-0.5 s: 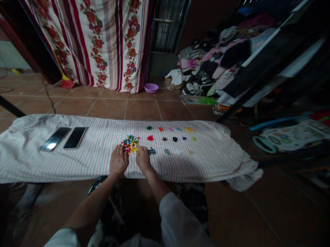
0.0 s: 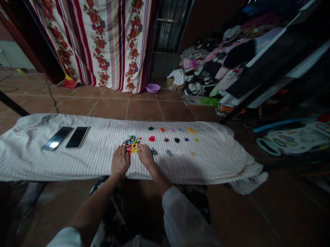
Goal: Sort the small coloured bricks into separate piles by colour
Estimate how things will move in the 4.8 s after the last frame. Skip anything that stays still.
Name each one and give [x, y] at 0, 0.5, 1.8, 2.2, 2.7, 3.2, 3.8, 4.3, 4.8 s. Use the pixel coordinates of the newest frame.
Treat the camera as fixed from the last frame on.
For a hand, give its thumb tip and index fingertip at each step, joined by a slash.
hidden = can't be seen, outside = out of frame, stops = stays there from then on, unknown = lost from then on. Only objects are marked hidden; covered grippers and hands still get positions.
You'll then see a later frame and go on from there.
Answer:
small yellow brick: hidden [138, 148] [165, 139] [188, 137] [196, 135] [195, 134] [194, 132] hidden hidden
right hand: [140, 150]/[136, 147] [139, 149]/[137, 148] [166, 141]/[164, 138] [187, 138]/[186, 137] [196, 137]/[195, 135] unknown

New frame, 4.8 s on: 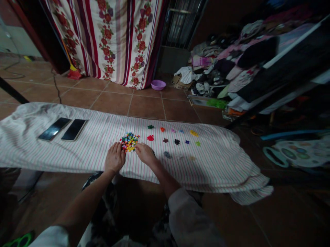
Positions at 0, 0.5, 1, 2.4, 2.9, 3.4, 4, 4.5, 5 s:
small yellow brick: hidden [133, 147] [135, 148] hidden [198, 136] [198, 135] [206, 134] hidden hidden

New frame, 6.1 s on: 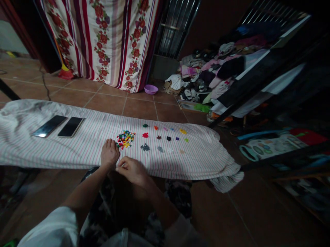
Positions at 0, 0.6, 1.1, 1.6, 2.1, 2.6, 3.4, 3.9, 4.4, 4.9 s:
small beige brick: hidden hidden [128, 142] [135, 142] [175, 149] [184, 153] stops
right hand: [116, 169]/[116, 168] [130, 143]/[128, 141] [128, 142]/[128, 142] [137, 144]/[135, 142] [177, 150]/[175, 147] [187, 156]/[185, 152] [189, 157]/[186, 152] [190, 153]/[189, 160] [147, 153]/[146, 160] [133, 149]/[131, 143]

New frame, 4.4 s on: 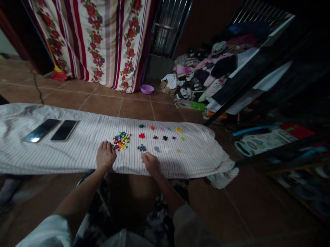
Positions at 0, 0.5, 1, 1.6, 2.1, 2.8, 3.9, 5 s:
small white brick: hidden [128, 145] [128, 146] [129, 151] [136, 155] [166, 155] hidden hidden
right hand: [143, 154]/[143, 160] [129, 150]/[127, 144] [129, 149]/[128, 148] [130, 153]/[129, 152] [136, 156]/[135, 156] [167, 156]/[166, 157] unknown

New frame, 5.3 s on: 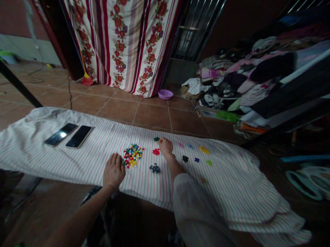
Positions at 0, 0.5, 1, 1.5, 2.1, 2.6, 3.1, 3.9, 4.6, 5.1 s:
small dark green brick: hidden hidden hidden hidden [139, 158] [141, 159] [154, 145] [160, 140] [158, 140] hidden
right hand: [159, 142]/[159, 143] [153, 142]/[154, 147] [141, 160]/[139, 158] [139, 160]/[141, 158] [140, 159]/[141, 159] [142, 162]/[140, 160] [155, 148]/[152, 145] [162, 143]/[159, 138] [161, 144]/[158, 137] [151, 146]/[149, 145]

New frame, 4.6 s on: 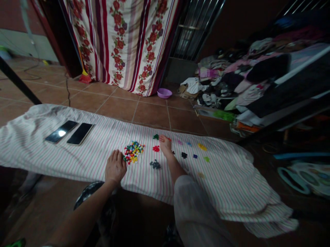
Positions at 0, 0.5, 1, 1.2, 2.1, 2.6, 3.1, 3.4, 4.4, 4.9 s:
small orange brick: hidden hidden [141, 146] [140, 147] [148, 142] [160, 139] [160, 140] hidden hidden hidden
right hand: [161, 141]/[158, 135] [152, 143]/[149, 142] [142, 149]/[142, 149] [142, 149]/[142, 149] [151, 144]/[148, 142] [161, 141]/[158, 139] [159, 141]/[158, 140] [158, 140]/[156, 140] [149, 143]/[145, 142] [145, 150]/[141, 149]

